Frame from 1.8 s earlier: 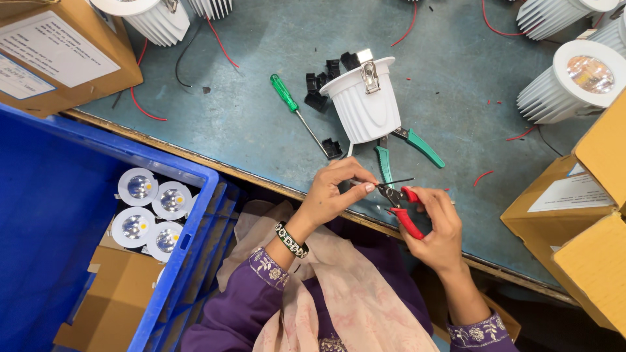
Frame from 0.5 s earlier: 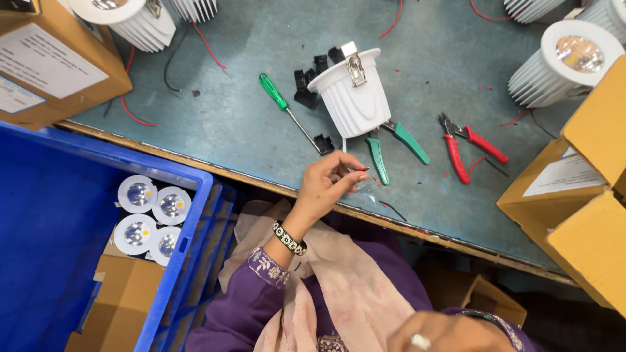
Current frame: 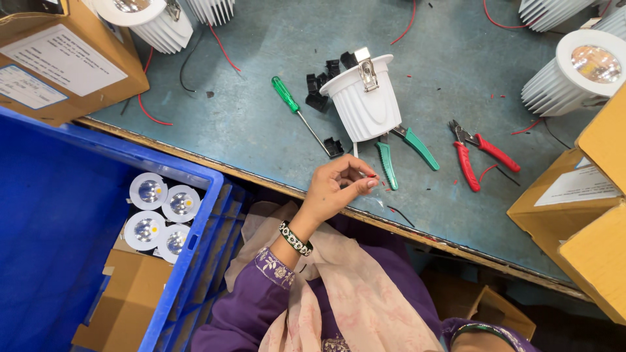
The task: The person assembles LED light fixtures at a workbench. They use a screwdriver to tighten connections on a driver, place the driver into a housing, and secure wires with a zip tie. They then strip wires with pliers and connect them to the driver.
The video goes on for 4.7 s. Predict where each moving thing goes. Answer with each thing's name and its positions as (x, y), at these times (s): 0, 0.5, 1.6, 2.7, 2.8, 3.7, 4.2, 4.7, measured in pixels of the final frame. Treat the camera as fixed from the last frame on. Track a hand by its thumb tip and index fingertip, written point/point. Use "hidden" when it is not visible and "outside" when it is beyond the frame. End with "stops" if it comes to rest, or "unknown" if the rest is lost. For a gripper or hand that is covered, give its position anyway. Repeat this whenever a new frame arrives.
white LED downlight with cable: (363, 99) (362, 99) (364, 100) (374, 120) (373, 121) (370, 114) stops
left hand: (372, 182)/(370, 175) (368, 181)/(370, 175) (378, 188)/(377, 184) stops
right hand: (419, 301)/(415, 306) (391, 283)/(392, 279) (392, 191)/(394, 187) outside outside (408, 252)/(420, 225) (425, 243)/(429, 234) (460, 214)/(460, 215)

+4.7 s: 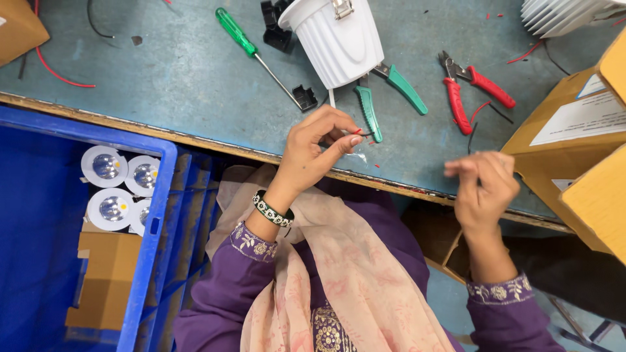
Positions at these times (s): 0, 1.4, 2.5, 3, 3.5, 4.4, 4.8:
green-handled wire strippers: (379, 86) (428, 122) (390, 137) (390, 151) (449, 114) (388, 140) (387, 141)
left hand: (356, 138)/(355, 134) (349, 135)/(349, 132) (340, 132)/(346, 124) (343, 134)/(345, 130) (326, 126)/(335, 127) (335, 135)/(338, 128) (343, 135)/(345, 129)
right hand: (450, 156)/(450, 157) (418, 135)/(413, 131) (403, 151)/(394, 129) (374, 166)/(400, 150) (448, 137)/(424, 163) (401, 155)/(400, 123) (398, 154)/(397, 126)

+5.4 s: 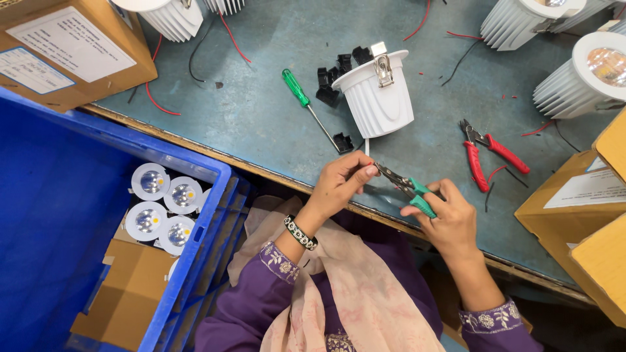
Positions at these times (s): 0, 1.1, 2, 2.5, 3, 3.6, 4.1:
green-handled wire strippers: (411, 190) (447, 170) (474, 164) (420, 170) (414, 179) (418, 179) (419, 181)
right hand: (400, 208)/(415, 198) (444, 184)/(429, 186) (470, 192)/(444, 181) (416, 189)/(414, 172) (411, 198)/(407, 174) (415, 197)/(417, 177) (418, 193)/(425, 186)

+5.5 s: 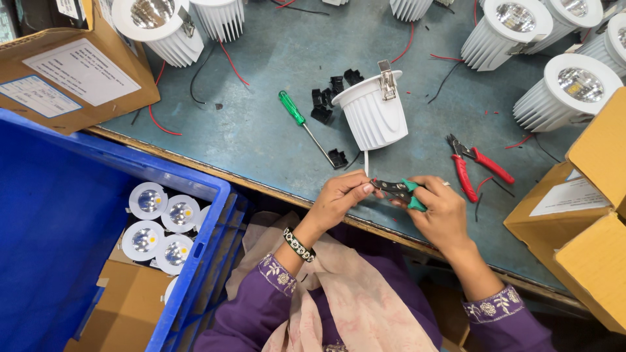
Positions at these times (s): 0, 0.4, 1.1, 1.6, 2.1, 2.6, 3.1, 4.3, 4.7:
green-handled wire strippers: (404, 192) (399, 191) (482, 170) (425, 178) (400, 185) (398, 187) (403, 197) (500, 148) (467, 132)
left hand: (370, 186)/(379, 195) (368, 187)/(375, 193) (358, 183)/(372, 186) (362, 190)/(363, 187) (363, 191)/(365, 187) (363, 191)/(365, 187) (364, 188)/(367, 189) (350, 181)/(358, 184) (356, 185)/(361, 187)
right hand: (395, 202)/(408, 194) (389, 208)/(386, 194) (492, 163)/(463, 179) (424, 190)/(421, 176) (415, 202)/(396, 179) (406, 204)/(395, 188) (387, 210)/(407, 199) (505, 158)/(489, 172) (457, 165)/(484, 155)

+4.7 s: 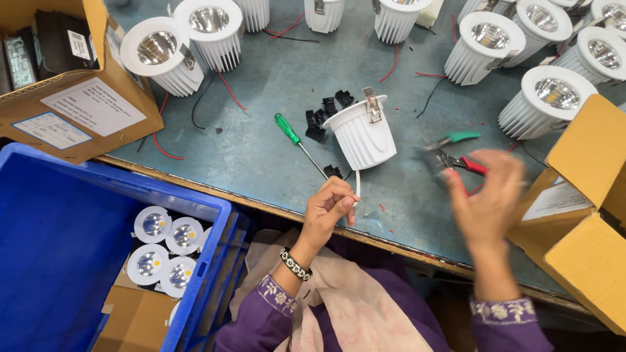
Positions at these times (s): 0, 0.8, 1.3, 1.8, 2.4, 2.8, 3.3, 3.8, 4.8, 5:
green-handled wire strippers: (450, 145) (443, 157) stops
left hand: (349, 199)/(354, 200) (359, 202)/(357, 200) (350, 215)/(344, 203) (357, 217)/(353, 212) (338, 226)/(338, 229) (352, 229)/(348, 224) (344, 223)/(347, 245) (350, 229)/(345, 227) stops
right hand: (443, 175)/(467, 165) (368, 206)/(370, 201) (370, 211)/(370, 212) (364, 216)/(366, 214) (360, 222)/(360, 219) stops

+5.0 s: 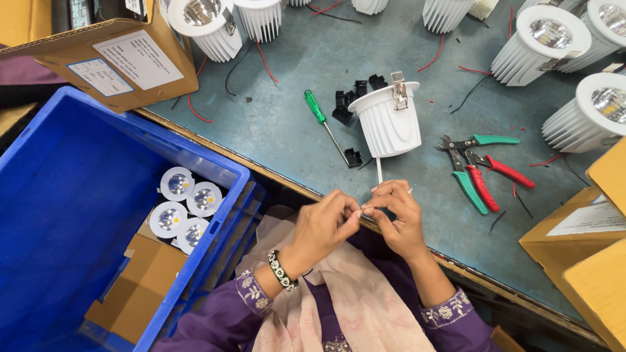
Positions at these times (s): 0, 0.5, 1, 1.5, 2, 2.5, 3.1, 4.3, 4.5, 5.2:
left hand: (359, 211)/(355, 210) (344, 213)/(346, 223) (347, 213)/(358, 206) (351, 211)/(347, 217) (352, 220)/(349, 211) (357, 210)/(351, 205) (356, 213)/(355, 192) (354, 207)/(355, 200) (354, 210)/(356, 202) (346, 208)/(340, 213)

